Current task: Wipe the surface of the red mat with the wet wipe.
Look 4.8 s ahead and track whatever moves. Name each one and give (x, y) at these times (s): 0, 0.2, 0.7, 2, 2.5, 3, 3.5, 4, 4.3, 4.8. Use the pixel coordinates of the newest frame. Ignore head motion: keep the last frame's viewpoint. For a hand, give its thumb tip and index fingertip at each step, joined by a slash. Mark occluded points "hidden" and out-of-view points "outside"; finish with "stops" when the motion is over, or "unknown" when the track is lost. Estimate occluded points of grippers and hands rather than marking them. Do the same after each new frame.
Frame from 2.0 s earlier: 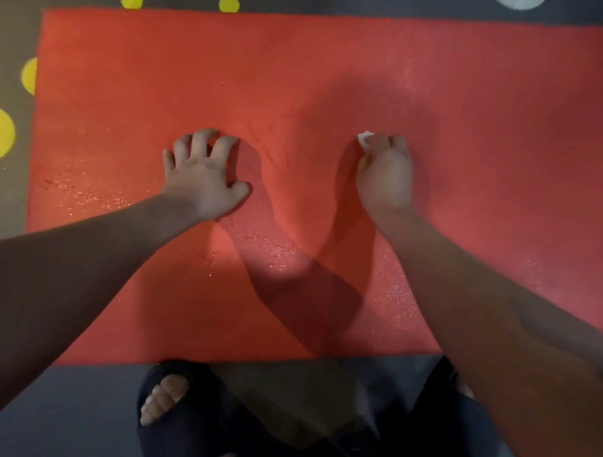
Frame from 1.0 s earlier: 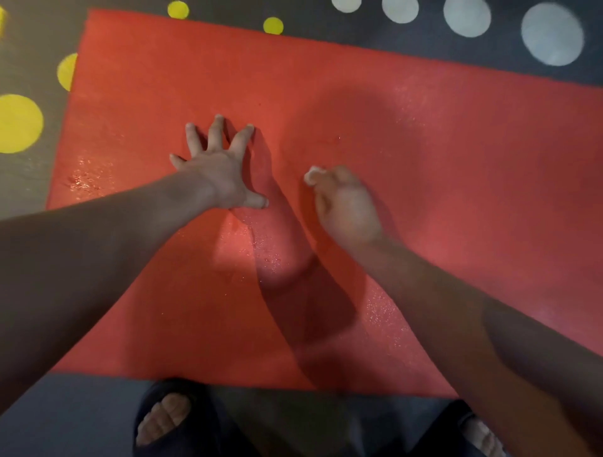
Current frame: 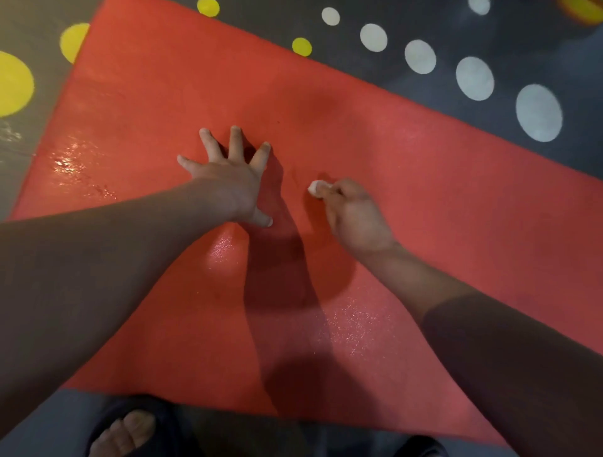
white wet wipe: (318, 188) (357, 152) (320, 149) (373, 133) (378, 116) (397, 109) (387, 91) (406, 93) (342, 86) (314, 124)
left hand: (275, 224)/(266, 141) (276, 224)/(266, 139) (274, 223)/(266, 139) (273, 170)/(259, 97) stops
right hand: (326, 195)/(315, 186) (361, 158)/(356, 157) (328, 161)/(316, 154) (376, 142)/(368, 134) (378, 127)/(377, 120) (401, 124)/(397, 113) (393, 109)/(391, 99) (412, 112)/(409, 105) (347, 104)/(339, 86) (324, 148)/(314, 125)

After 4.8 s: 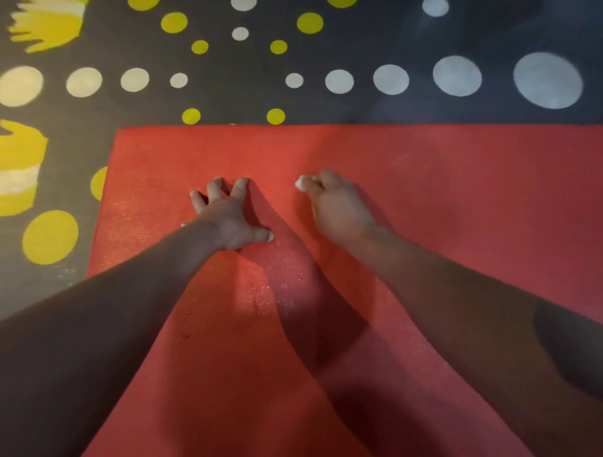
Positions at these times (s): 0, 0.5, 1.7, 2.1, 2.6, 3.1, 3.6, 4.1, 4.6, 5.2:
white wet wipe: (302, 183) (267, 170) (264, 129) (250, 128) (240, 168) (261, 201) (272, 164) (300, 137) (305, 173) (338, 181)
left hand: (274, 236)/(244, 177) (249, 249)/(218, 182) (251, 250)/(220, 182) (250, 250)/(221, 182) (251, 250)/(222, 184) (252, 250)/(219, 183) (251, 248)/(219, 184) (251, 248)/(220, 183) (252, 248)/(219, 184) (251, 255)/(225, 213)
right hand: (319, 201)/(303, 183) (284, 183)/(268, 174) (269, 136)/(270, 133) (258, 137)/(254, 135) (252, 175)/(243, 173) (274, 207)/(262, 202) (283, 172)/(271, 165) (300, 148)/(306, 145) (315, 181)/(306, 176) (353, 196)/(343, 183)

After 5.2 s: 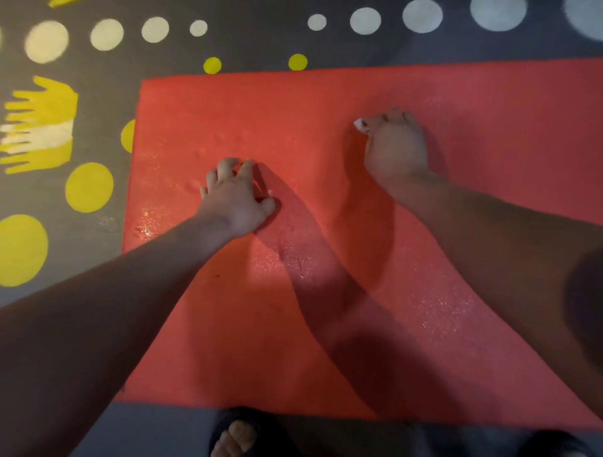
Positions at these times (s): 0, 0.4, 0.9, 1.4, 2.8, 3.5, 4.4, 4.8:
white wet wipe: (361, 124) (315, 204) (343, 168) (304, 180) (279, 169) (291, 259) (310, 252) (341, 225)
left hand: (275, 199)/(249, 158) (272, 220)/(249, 174) (267, 222)/(247, 179) (258, 229)/(243, 187) (257, 235)/(243, 185) (254, 238)/(244, 195) (269, 259)/(261, 213) (274, 269)/(264, 222)
right hand: (377, 139)/(366, 127) (327, 194)/(317, 191) (351, 170)/(350, 167) (317, 194)/(307, 186) (294, 179)/(285, 178) (295, 269)/(294, 259) (321, 266)/(315, 254) (347, 236)/(342, 238)

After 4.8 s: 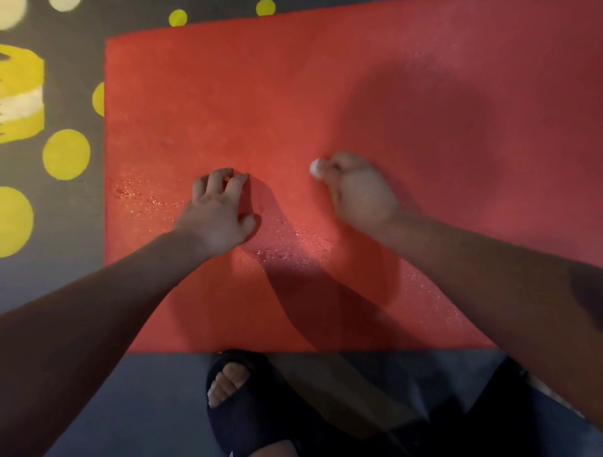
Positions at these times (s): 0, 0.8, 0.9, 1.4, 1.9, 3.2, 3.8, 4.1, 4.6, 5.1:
white wet wipe: (317, 168) (319, 244) (339, 202) (344, 237) (349, 265) (313, 255) (285, 240) (293, 324) (269, 309) (260, 324)
left hand: (254, 216)/(242, 172) (276, 269)/(276, 220) (283, 277)/(283, 228) (289, 301)/(280, 239) (293, 306)/(280, 241) (268, 308)/(255, 248) (245, 308)/(240, 253) (241, 320)/(235, 264) (233, 318)/(231, 269) (235, 323)/(217, 268)
right hand: (323, 178)/(319, 182) (334, 248)/(319, 241) (359, 207)/(343, 201) (357, 242)/(350, 237) (367, 274)/(360, 266) (334, 268)/(322, 260) (304, 255)/(293, 245) (312, 323)/(301, 324) (290, 314)/(277, 310) (279, 328)/(267, 325)

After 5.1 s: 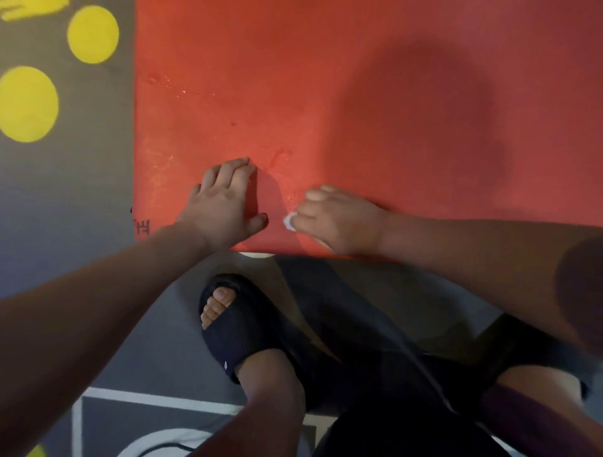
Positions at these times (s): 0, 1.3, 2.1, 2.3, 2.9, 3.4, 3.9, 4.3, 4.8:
white wet wipe: (290, 221) (276, 139) (297, 238) (313, 233) (327, 201) (277, 140) (259, 139) (262, 192) (271, 170)
left hand: (264, 220)/(249, 163) (254, 227)/(243, 170) (259, 227)/(245, 169) (261, 226)/(244, 170) (256, 225)/(240, 169) (222, 218)/(198, 171) (219, 219)/(197, 170) (219, 218)/(197, 169) (223, 215)/(200, 171)
right hand: (309, 227)/(297, 224) (292, 152)/(284, 149) (320, 243)/(304, 241) (332, 246)/(315, 237) (346, 210)/(340, 204) (293, 148)/(283, 145) (273, 146)/(266, 143) (286, 198)/(271, 198) (290, 176)/(279, 176)

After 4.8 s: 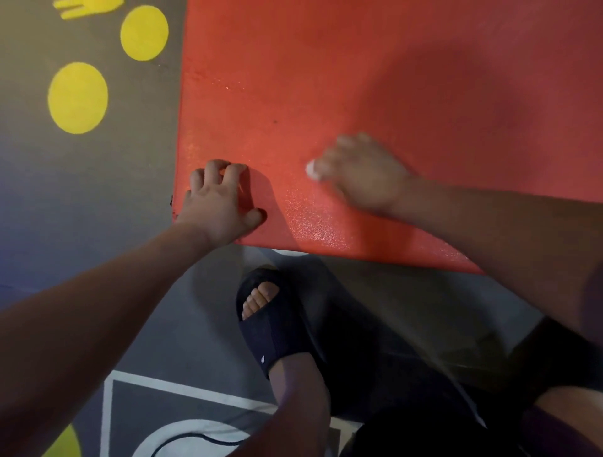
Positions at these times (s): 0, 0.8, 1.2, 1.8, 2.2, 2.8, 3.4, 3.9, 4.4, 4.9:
white wet wipe: (313, 170) (311, 151) (305, 133) (315, 114) (298, 112) (327, 35) (315, 2) (304, 8) (343, 63) (331, 102)
left hand: (262, 212)/(241, 168) (271, 132)/(256, 94) (270, 133)/(255, 93) (272, 126)/(258, 94) (271, 110)/(260, 93) (279, 100)/(274, 58) (279, 94)/(272, 55) (280, 97)/(271, 57) stops
right hand: (332, 176)/(320, 175) (332, 160)/(320, 154) (325, 145)/(313, 136) (337, 125)/(324, 118) (317, 124)/(308, 120) (344, 43)/(336, 41) (327, 12)/(320, 11) (319, 18)/(310, 18) (359, 74)/(350, 73) (334, 108)/(334, 114)

